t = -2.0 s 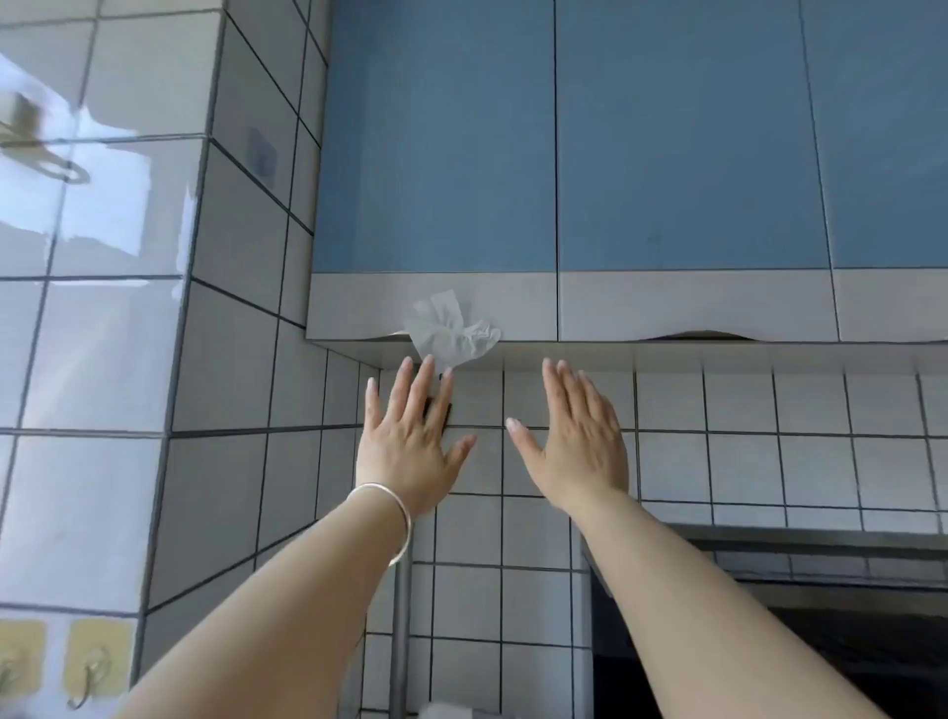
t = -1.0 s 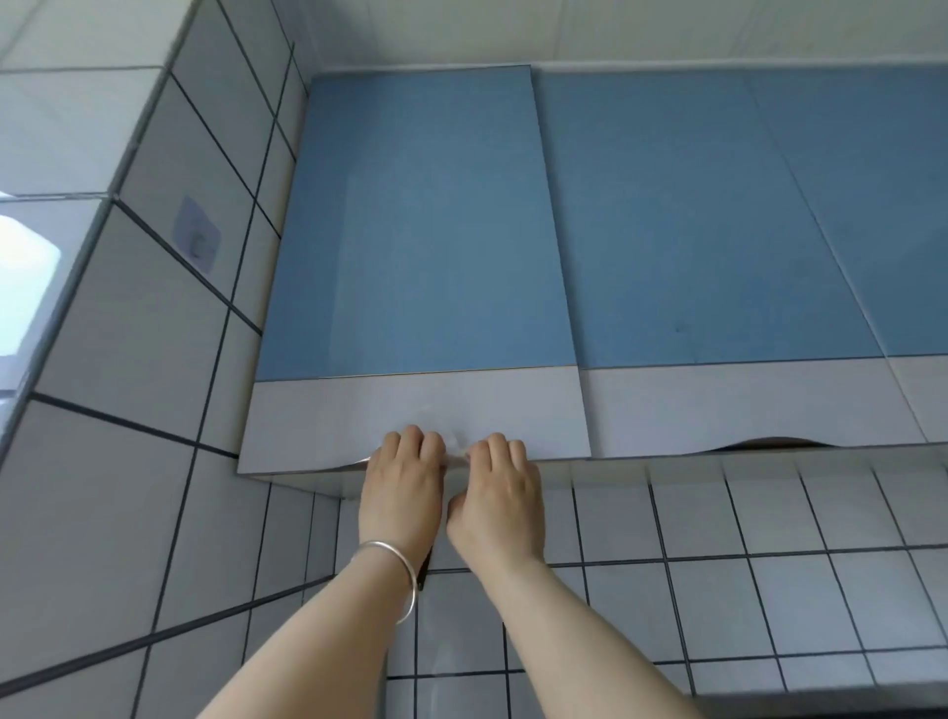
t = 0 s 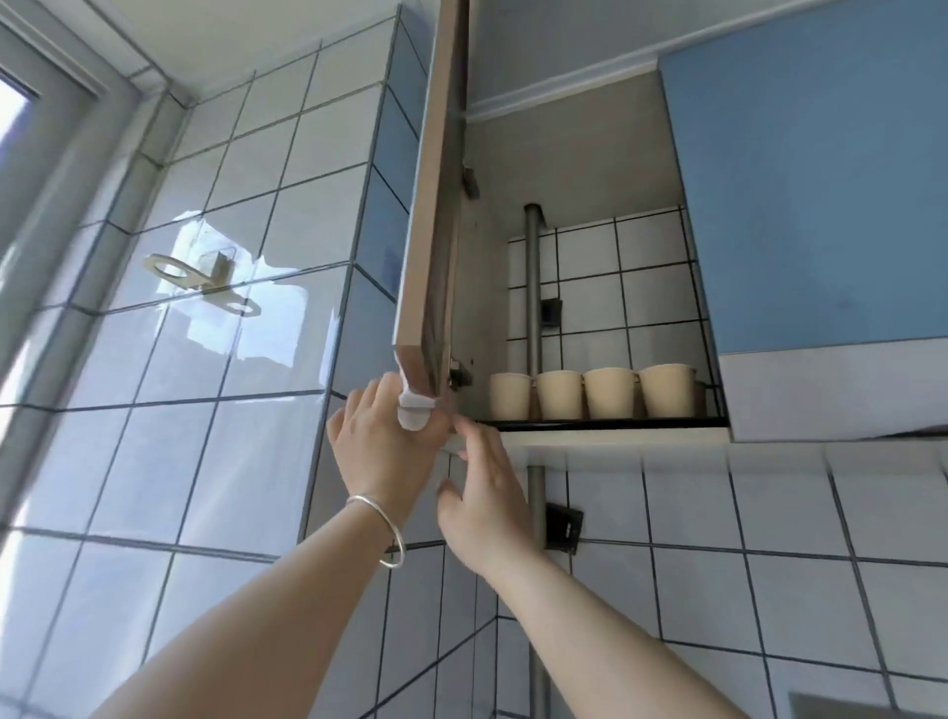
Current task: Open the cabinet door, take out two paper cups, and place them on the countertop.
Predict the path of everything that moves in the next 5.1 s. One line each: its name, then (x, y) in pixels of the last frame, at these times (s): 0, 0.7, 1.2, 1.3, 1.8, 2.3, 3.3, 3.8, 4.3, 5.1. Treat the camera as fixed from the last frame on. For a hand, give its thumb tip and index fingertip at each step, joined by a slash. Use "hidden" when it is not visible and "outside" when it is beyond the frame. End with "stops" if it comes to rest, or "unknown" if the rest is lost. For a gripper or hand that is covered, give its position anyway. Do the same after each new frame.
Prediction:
blue cabinet door: (432, 193) (349, 222) (320, 262) (320, 262) (320, 262) (320, 262) (320, 262) (320, 262) hidden hidden
brown paper cup: (510, 396) (510, 396) (510, 396) (510, 396) (510, 393) (509, 386) (453, 552) outside hidden hidden
brown paper cup: (558, 394) (558, 394) (558, 394) (558, 394) (558, 394) (560, 385) (516, 572) outside hidden hidden
left hand: (439, 402)/(413, 411) (372, 404)/(336, 405) (512, 433)/(497, 420) (515, 423)/(498, 413) (520, 401)/(475, 389) (526, 381)/(484, 374) (496, 529)/(441, 525) outside unknown
right hand: (442, 477)/(441, 411) (423, 477)/(424, 420) (568, 436)/(574, 412) (574, 424)/(582, 402) (553, 382)/(564, 357) (546, 357)/(549, 353) (502, 525)/(539, 518) outside unknown

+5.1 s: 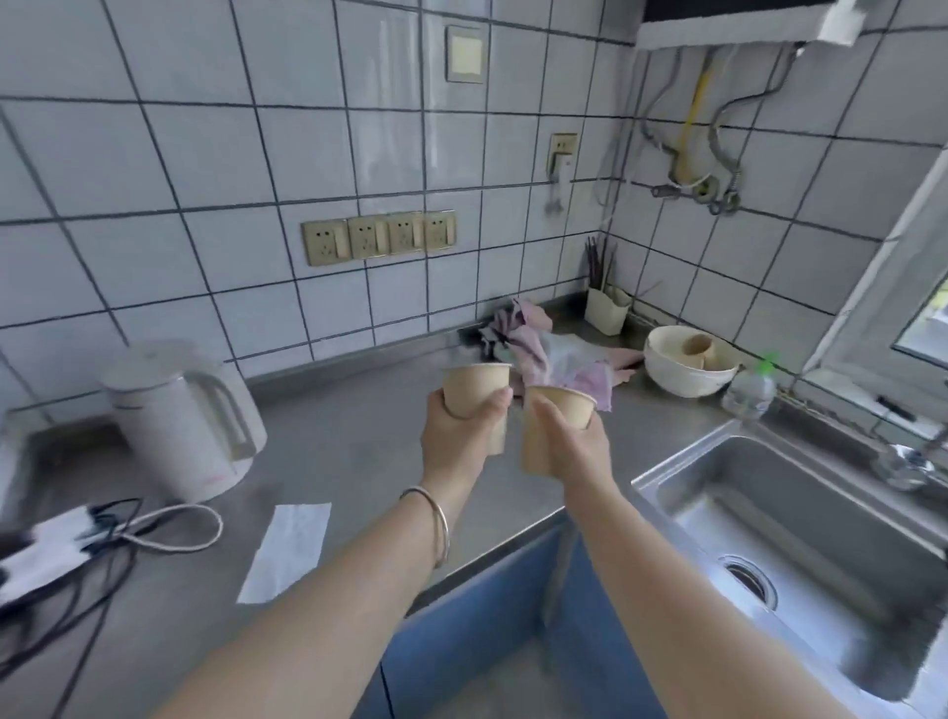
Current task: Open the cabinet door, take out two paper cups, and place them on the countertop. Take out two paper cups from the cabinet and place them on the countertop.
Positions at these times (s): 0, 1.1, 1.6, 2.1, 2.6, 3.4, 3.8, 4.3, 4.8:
brown paper cup: (477, 405) (314, 355) (298, 371) (297, 374) (299, 375) hidden hidden hidden hidden
brown paper cup: (554, 428) (357, 356) (333, 357) (333, 366) (334, 367) hidden hidden hidden hidden
left hand: (506, 391)/(473, 395) (333, 359)/(312, 366) (322, 387)/(290, 382) (322, 395)/(285, 389) (354, 407)/(348, 401) (653, 545)/(653, 537) outside unknown
right hand: (536, 396)/(550, 398) (343, 368)/(357, 355) (323, 380)/(338, 358) (326, 390)/(342, 374) (371, 402)/(378, 401) (679, 572)/(684, 581) outside unknown

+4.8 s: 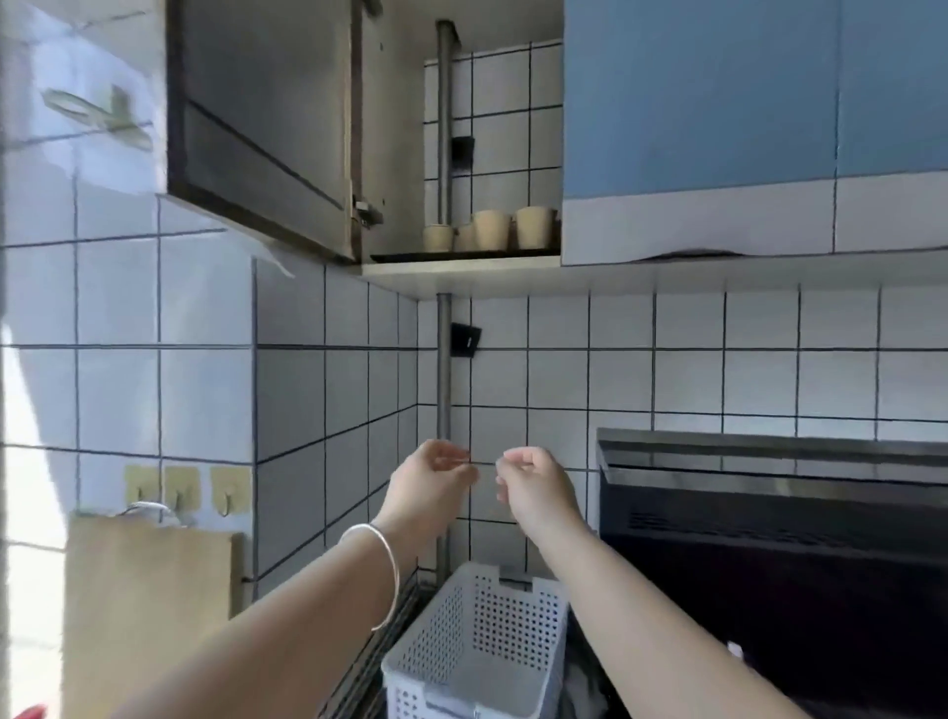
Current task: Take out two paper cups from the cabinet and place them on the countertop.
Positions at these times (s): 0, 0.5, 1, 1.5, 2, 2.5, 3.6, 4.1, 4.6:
brown paper cup: (492, 231) (492, 231) (492, 231) (501, 230) (478, 209) (420, 257) hidden hidden hidden
brown paper cup: (535, 228) (535, 228) (535, 228) (534, 225) (520, 207) (468, 256) hidden hidden hidden
left hand: (471, 463)/(468, 450) (493, 317)/(490, 311) (481, 239)/(466, 216) (511, 216)/(458, 194) (489, 189)/(452, 187) (445, 229)/(409, 228) unknown
right hand: (499, 459)/(498, 456) (508, 305)/(512, 300) (515, 247)/(524, 228) (519, 228)/(559, 193) (498, 200)/(546, 178) (441, 236)/(471, 235) unknown

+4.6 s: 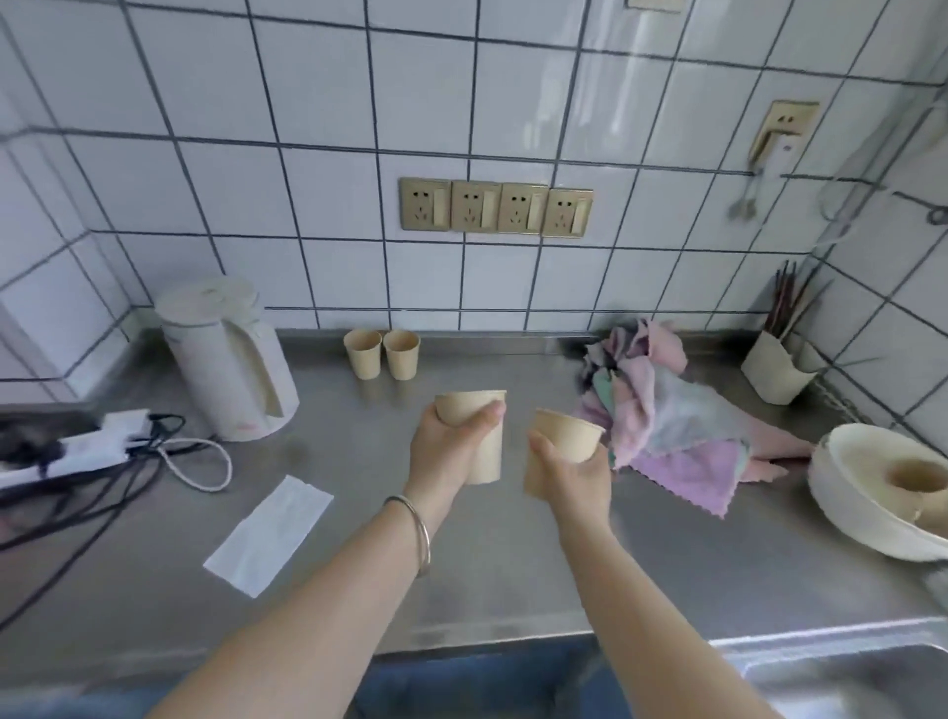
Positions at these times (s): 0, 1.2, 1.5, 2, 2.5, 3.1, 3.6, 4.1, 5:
brown paper cup: (472, 434) (452, 346) (451, 349) (451, 357) (451, 357) (451, 357) hidden hidden hidden
brown paper cup: (560, 452) (491, 346) (491, 349) (487, 350) (487, 350) (487, 350) hidden hidden hidden
left hand: (502, 406)/(477, 406) (472, 355)/(448, 332) (470, 359)/(447, 330) (466, 379)/(427, 352) (485, 372)/(469, 372) (725, 562)/(707, 535) unknown
right hand: (530, 435)/(554, 437) (472, 356)/(494, 343) (472, 361)/(495, 343) (483, 380)/(505, 361) (512, 386)/(531, 387) (739, 604)/(793, 646) unknown

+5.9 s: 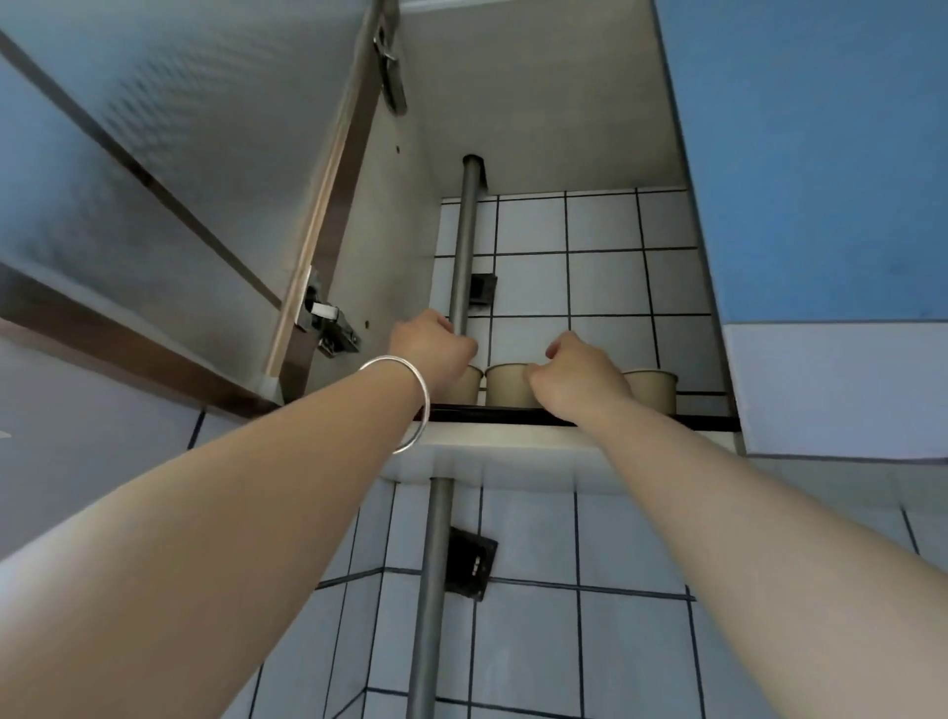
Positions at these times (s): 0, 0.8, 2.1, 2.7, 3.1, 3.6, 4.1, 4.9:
brown paper cup: (511, 385) (509, 385) (420, 688) hidden hidden hidden hidden hidden
left hand: (465, 340)/(452, 330) (477, 363)/(447, 368) (295, 578)/(205, 534) unknown
right hand: (529, 366)/(544, 354) (519, 364)/(530, 366) (356, 537)/(464, 508) unknown

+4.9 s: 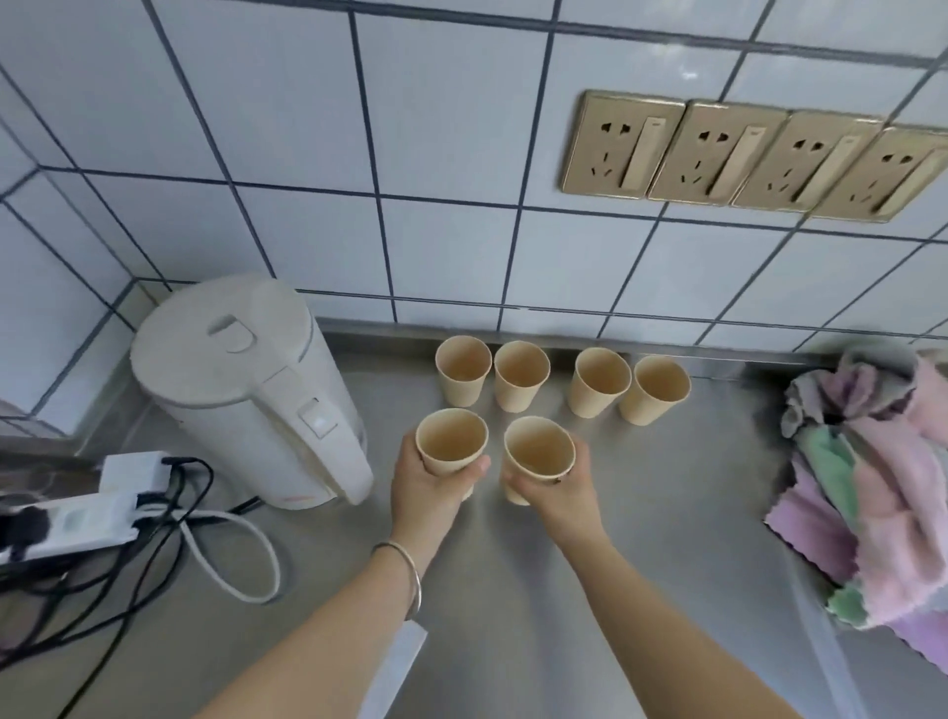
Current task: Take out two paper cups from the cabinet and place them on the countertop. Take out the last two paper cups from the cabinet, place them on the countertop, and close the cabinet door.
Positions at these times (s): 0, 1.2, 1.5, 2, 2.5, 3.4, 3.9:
brown paper cup: (452, 449) (452, 424) (452, 424) (452, 424) hidden hidden hidden
brown paper cup: (536, 457) (519, 432) (519, 432) (519, 432) hidden hidden hidden
left hand: (488, 461)/(446, 428) (489, 519)/(444, 479) (595, 586)/(567, 533) outside unknown
right hand: (500, 478)/(540, 437) (563, 531)/(581, 502) (653, 621)/(679, 601) outside unknown

